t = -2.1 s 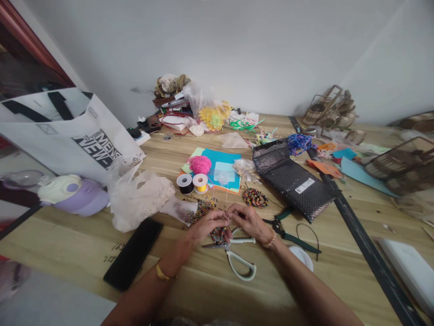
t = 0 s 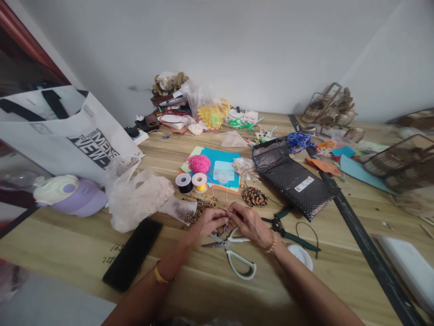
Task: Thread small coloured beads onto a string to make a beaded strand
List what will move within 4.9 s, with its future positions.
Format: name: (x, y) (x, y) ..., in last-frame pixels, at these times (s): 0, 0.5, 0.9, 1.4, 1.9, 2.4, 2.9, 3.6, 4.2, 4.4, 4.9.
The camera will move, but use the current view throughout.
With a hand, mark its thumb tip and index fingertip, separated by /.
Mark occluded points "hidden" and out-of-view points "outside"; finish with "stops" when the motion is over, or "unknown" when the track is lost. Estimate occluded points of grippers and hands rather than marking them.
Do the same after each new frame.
string of small coloured beads: (223, 227) (223, 225) (224, 223) (226, 222) (223, 221) (226, 214) (225, 218) (225, 218) (224, 214) (225, 213) (225, 217)
left hand: (231, 221)/(232, 224) (229, 221)/(228, 218) (228, 219)/(227, 216) (229, 216)/(233, 218) (229, 222)/(228, 219) stops
right hand: (228, 214)/(229, 220) (234, 203)/(236, 207) (236, 199)/(237, 204) (232, 208)/(233, 212) (232, 211)/(232, 216) (228, 214)/(230, 219) stops

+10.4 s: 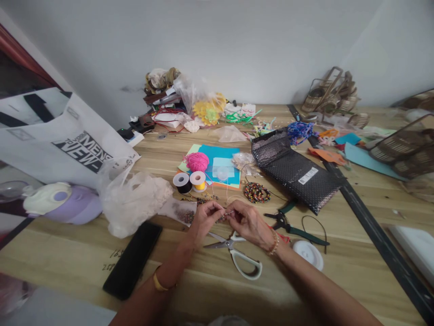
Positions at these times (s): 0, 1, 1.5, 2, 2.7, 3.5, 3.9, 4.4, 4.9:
left hand: (228, 212)/(223, 213) (227, 213)/(223, 214) (226, 218)/(232, 205) (226, 216)/(230, 217) (234, 225)/(231, 215) (229, 216)/(227, 218) (225, 211)/(224, 213) (224, 209)/(222, 212) (225, 207)/(222, 209)

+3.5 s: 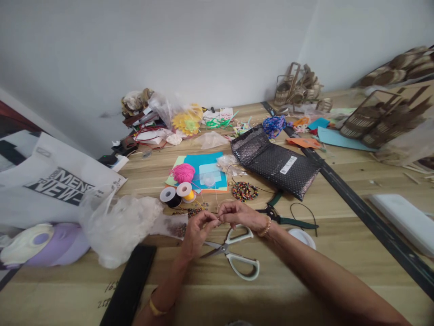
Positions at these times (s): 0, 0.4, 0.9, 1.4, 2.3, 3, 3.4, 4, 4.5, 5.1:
left hand: (218, 221)/(216, 223) (213, 218)/(212, 220) (212, 216)/(211, 219) (212, 214)/(211, 216) (214, 221)/(217, 223) (214, 219)/(215, 226) (211, 217)/(211, 223) (213, 214)/(214, 222) (215, 217)/(216, 222) (218, 216)/(219, 223)
right hand: (220, 221)/(221, 221) (219, 218)/(221, 219) (217, 218)/(221, 221) (216, 221)/(221, 223) (216, 221)/(221, 224) (217, 216)/(223, 221) (216, 215)/(223, 222) (226, 199)/(228, 205) (222, 202)/(224, 209) (223, 202)/(226, 212)

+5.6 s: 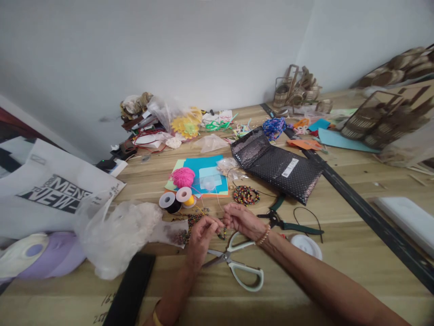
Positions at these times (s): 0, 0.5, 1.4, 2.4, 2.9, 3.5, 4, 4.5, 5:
left hand: (219, 223)/(220, 229) (219, 223)/(221, 231) (217, 221)/(220, 226) (221, 226)/(217, 231) (215, 223)/(213, 226) stops
right hand: (224, 208)/(228, 217) (222, 209)/(228, 219) (225, 208)/(229, 217) (220, 213)/(217, 213) (216, 223)/(210, 221) (217, 221)/(219, 226) (217, 223)/(213, 224) (218, 223)/(217, 229) (218, 227)/(213, 228)

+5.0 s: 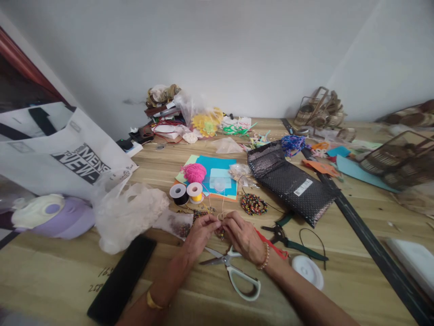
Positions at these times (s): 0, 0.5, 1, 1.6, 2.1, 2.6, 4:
left hand: (223, 223)/(218, 225) (225, 227)/(218, 228) (222, 229)/(225, 234) (221, 225)/(225, 230) (221, 225)/(223, 229) (217, 218)/(215, 221) (223, 220)/(216, 227)
right hand: (226, 228)/(220, 228) (229, 224)/(220, 220) (229, 221)/(222, 222) (225, 224)/(220, 224) (226, 224)/(223, 227) (232, 223)/(230, 224) (229, 226)/(229, 228)

